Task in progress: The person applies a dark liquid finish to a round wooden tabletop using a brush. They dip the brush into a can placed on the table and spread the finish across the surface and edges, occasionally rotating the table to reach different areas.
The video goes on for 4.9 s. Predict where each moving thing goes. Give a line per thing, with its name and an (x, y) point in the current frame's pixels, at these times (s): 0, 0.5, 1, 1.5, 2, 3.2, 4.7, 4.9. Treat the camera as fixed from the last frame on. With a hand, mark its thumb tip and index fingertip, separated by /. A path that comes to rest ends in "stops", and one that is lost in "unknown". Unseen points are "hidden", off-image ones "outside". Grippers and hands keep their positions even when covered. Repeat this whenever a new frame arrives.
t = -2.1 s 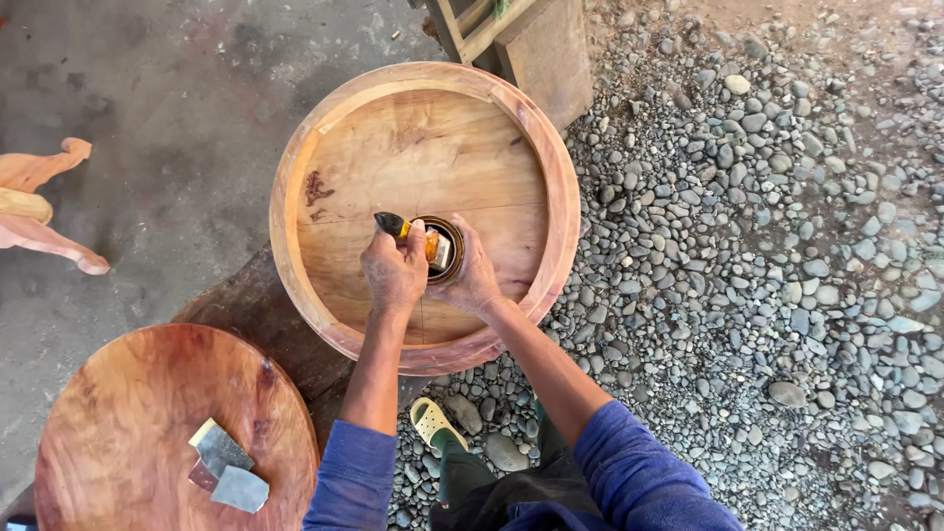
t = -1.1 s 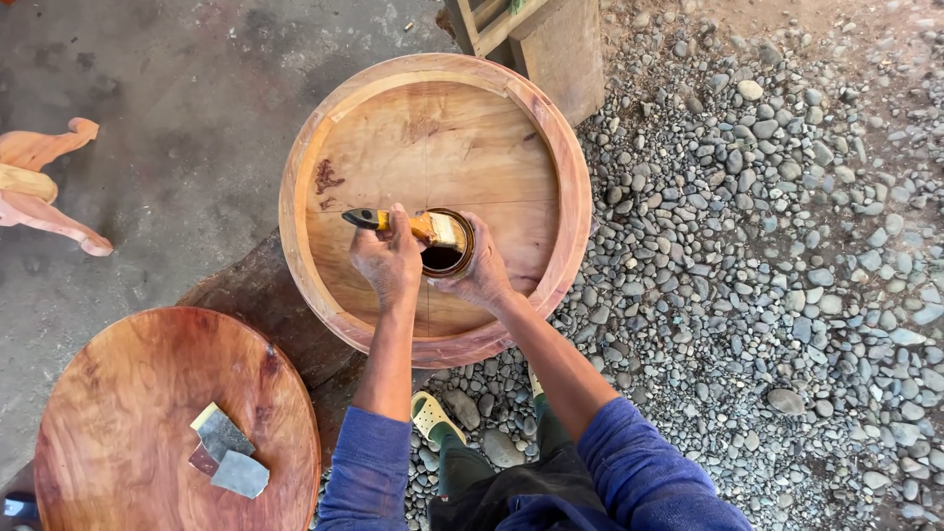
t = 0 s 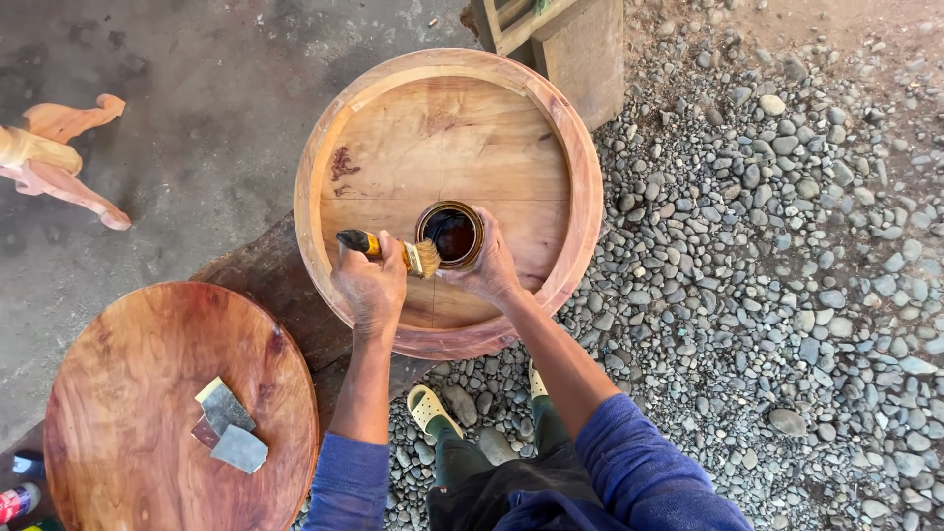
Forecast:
paintbrush with orange and black handle: (389, 251) (392, 253) (390, 264) (384, 291) (442, 381) (437, 381) (414, 379) (466, 366)
left hand: (387, 230)/(382, 247) (396, 237)/(388, 251) (405, 250)/(396, 256) (398, 286)/(395, 292) (453, 391)/(446, 381) (452, 384)/(445, 381) (423, 383)/(412, 376) (485, 368)/(476, 366)
right hand: (436, 272)/(475, 206) (438, 274)/(472, 207) (438, 274)/(472, 208) (444, 270)/(477, 208) (571, 342)/(602, 313) (687, 441)/(697, 426) (711, 436)/(713, 428) (700, 442)/(703, 431)

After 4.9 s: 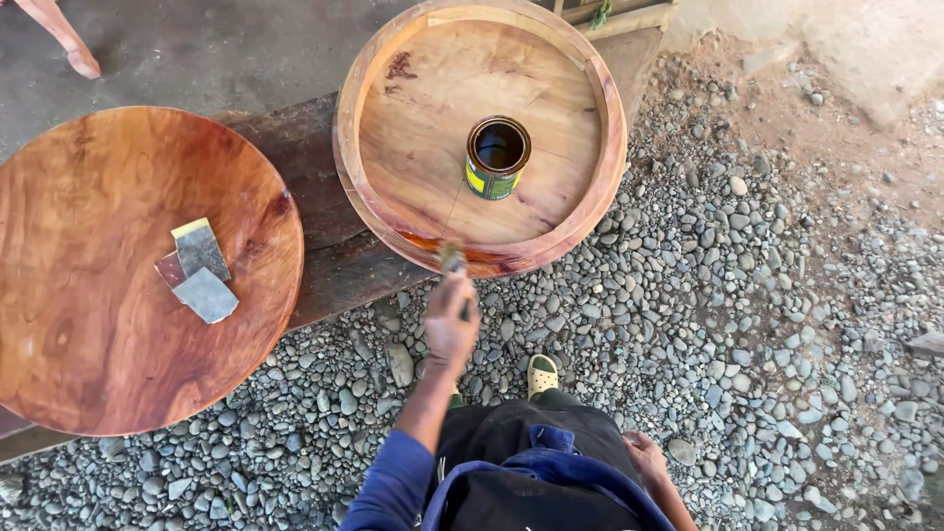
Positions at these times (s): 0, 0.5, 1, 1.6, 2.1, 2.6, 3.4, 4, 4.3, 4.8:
paintbrush with orange and black handle: (457, 280) (383, 276) (488, 315) (515, 307) (475, 312) (573, 294) (549, 289) (514, 303) (555, 281) (451, 309)
left hand: (473, 289)/(469, 281) (392, 279)/(387, 270) (496, 332)/(495, 329) (526, 324)/(527, 315) (483, 320)/(482, 311) (577, 303)/(579, 301) (568, 292)/(564, 284) (524, 308)/(520, 301) (573, 287)/(572, 280) (462, 308)/(455, 300)
right hand: (620, 434)/(623, 428) (606, 433)/(613, 429) (594, 432)/(602, 429) (627, 444)/(628, 440) (680, 421)/(683, 418) (669, 423)/(669, 418) (699, 356)/(695, 352) (729, 331)/(725, 329) (729, 336)/(726, 335) (729, 331)/(723, 326)

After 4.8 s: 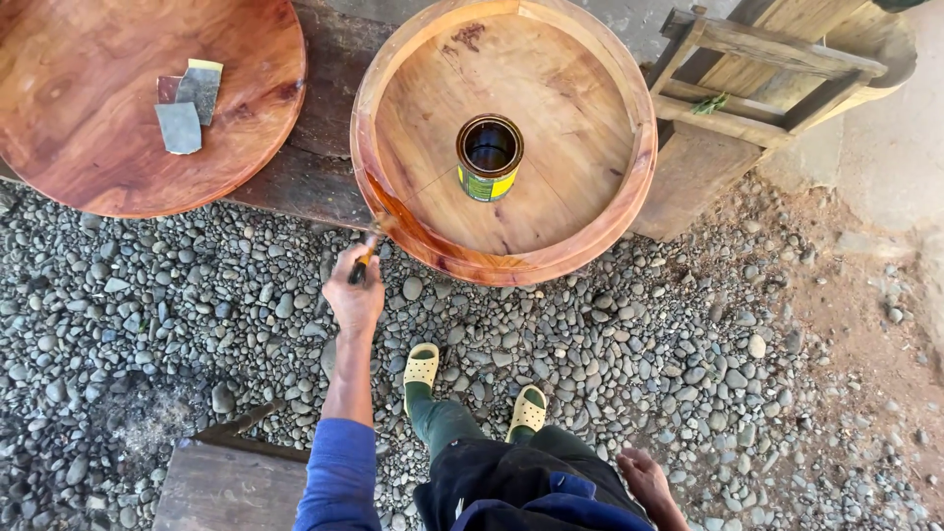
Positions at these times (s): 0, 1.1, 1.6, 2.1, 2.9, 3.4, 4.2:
paintbrush with orange and black handle: (367, 252) (475, 297) (384, 235) (411, 265) (384, 227) (400, 242) (502, 328)
left hand: (378, 259)/(375, 248) (482, 312)/(479, 295) (386, 246)/(382, 234) (415, 276)/(415, 261) (383, 241)/(379, 221) (405, 262)/(402, 246) (494, 307)/(486, 298)
right hand: (618, 452)/(622, 446) (589, 314)/(608, 312) (568, 241)/(601, 250) (569, 243)/(592, 212) (581, 265)/(593, 225) (575, 269)/(588, 225) (586, 267)/(601, 222)

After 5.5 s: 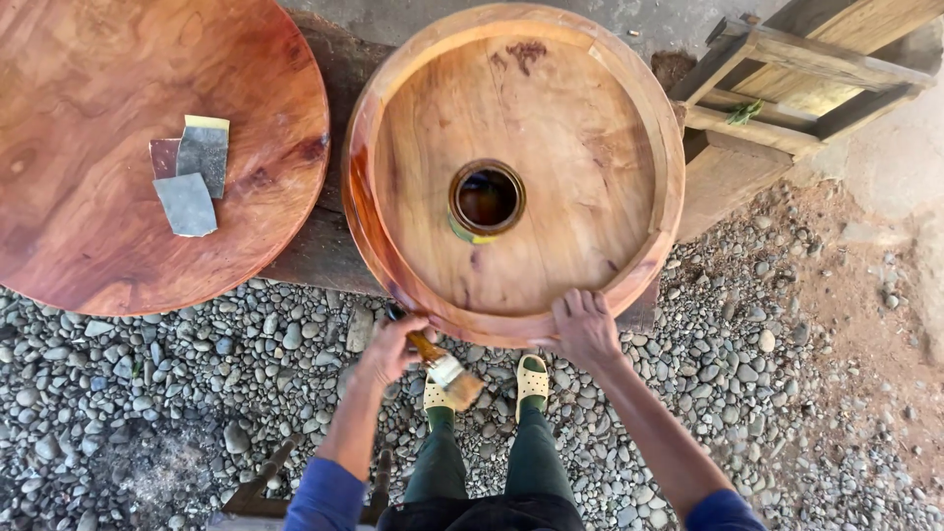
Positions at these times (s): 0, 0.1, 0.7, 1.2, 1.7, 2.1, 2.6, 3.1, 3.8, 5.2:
paintbrush with orange and black handle: (434, 357) (410, 356) (461, 367) (505, 373) (497, 374) (409, 343) (526, 372) (398, 348) (359, 319) (608, 330)
left hand: (425, 316)/(428, 313) (408, 319)/(410, 309) (472, 367)/(462, 352) (507, 387)/(507, 365) (510, 377)/(506, 366) (419, 345)/(417, 336) (527, 387)/(527, 371) (410, 353)/(401, 345) (358, 321)/(357, 318) (624, 338)/(624, 332)
right hand: (530, 345)/(562, 308) (511, 341)/(544, 304) (586, 300)/(586, 274) (599, 293)/(591, 275) (593, 298)/(587, 277) (595, 301)/(589, 278) (595, 300)/(588, 279) (597, 302)/(589, 277) (598, 303)/(592, 272) (669, 263)/(664, 241)

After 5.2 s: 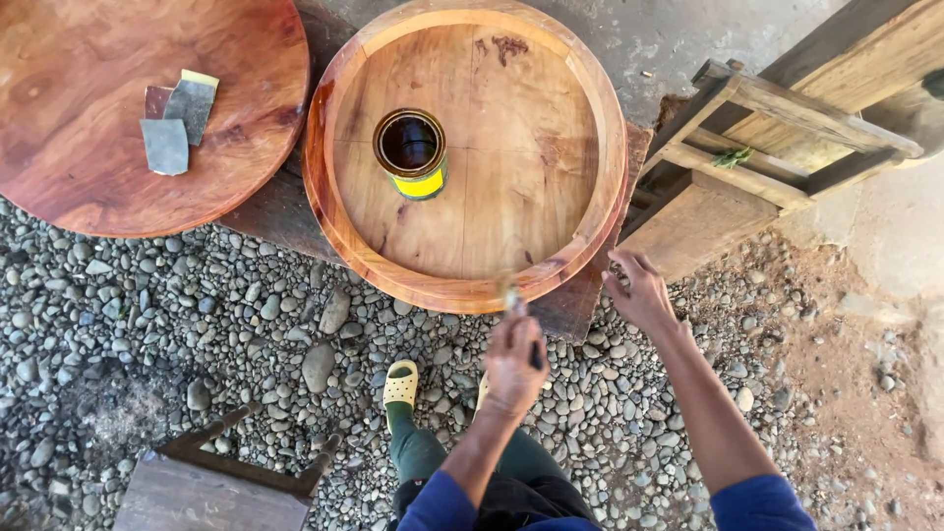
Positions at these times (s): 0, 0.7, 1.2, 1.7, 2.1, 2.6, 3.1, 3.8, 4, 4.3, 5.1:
paintbrush with orange and black handle: (521, 319) (432, 326) (409, 358) (402, 416) (480, 381) (451, 401) (377, 334) (385, 331) (499, 351) (486, 350) (427, 341)
round wooden tabletop with raised rim: (466, 155) (464, 154) (489, 187) (491, 199) (487, 195) (493, 208) (482, 173) (466, 175) (466, 174) (473, 180) (477, 178)
left hand: (535, 329)/(534, 322) (437, 333)/(432, 326) (411, 366)/(405, 356) (404, 407)/(407, 407) (474, 366)/(475, 359) (443, 371)/(449, 376) (379, 307)/(387, 306) (393, 342)/(384, 324) (513, 363)/(500, 329) (498, 356)/(499, 340) (429, 339)/(428, 334)
right hand: (605, 274)/(607, 254) (580, 256)/(581, 212) (576, 318)/(591, 278) (568, 341)/(580, 294) (583, 331)/(587, 285) (564, 366)/(580, 322) (492, 334)/(527, 310) (534, 321)/(552, 266) (550, 335)/(573, 276) (585, 306)/(589, 264) (600, 296)/(591, 262)

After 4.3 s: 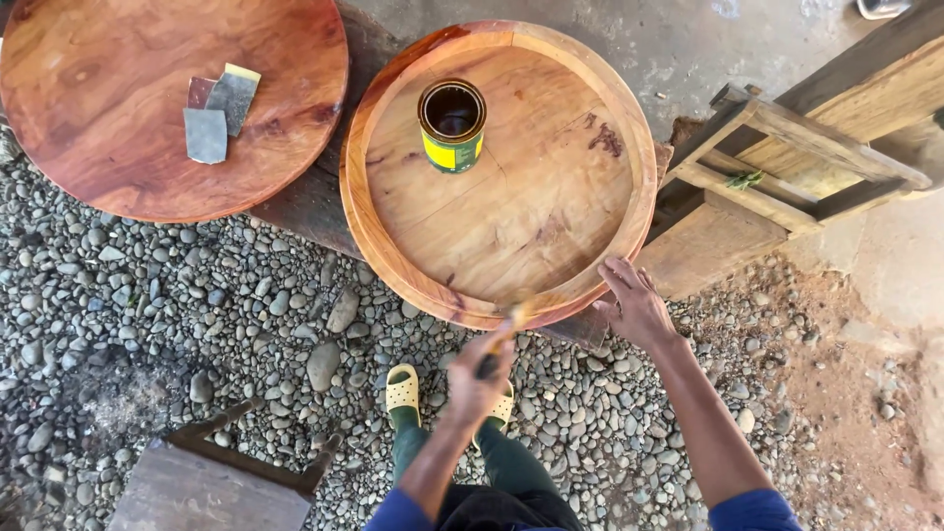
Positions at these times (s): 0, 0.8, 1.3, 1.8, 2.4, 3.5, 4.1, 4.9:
paintbrush with orange and black handle: (501, 341) (443, 330) (549, 360) (382, 320) (477, 361) (395, 305) (354, 276) (500, 345)
left hand: (513, 347)/(514, 331) (445, 328)/(444, 323) (550, 374)/(544, 354) (396, 323)/(392, 308) (479, 381)/(486, 355) (405, 307)/(398, 298) (359, 284)/(353, 269) (510, 357)/(503, 331)
right hand: (596, 305)/(602, 264) (611, 295)/(603, 262) (615, 295)/(603, 257) (608, 295)/(606, 258) (603, 298)/(611, 257) (598, 308)/(619, 259) stops

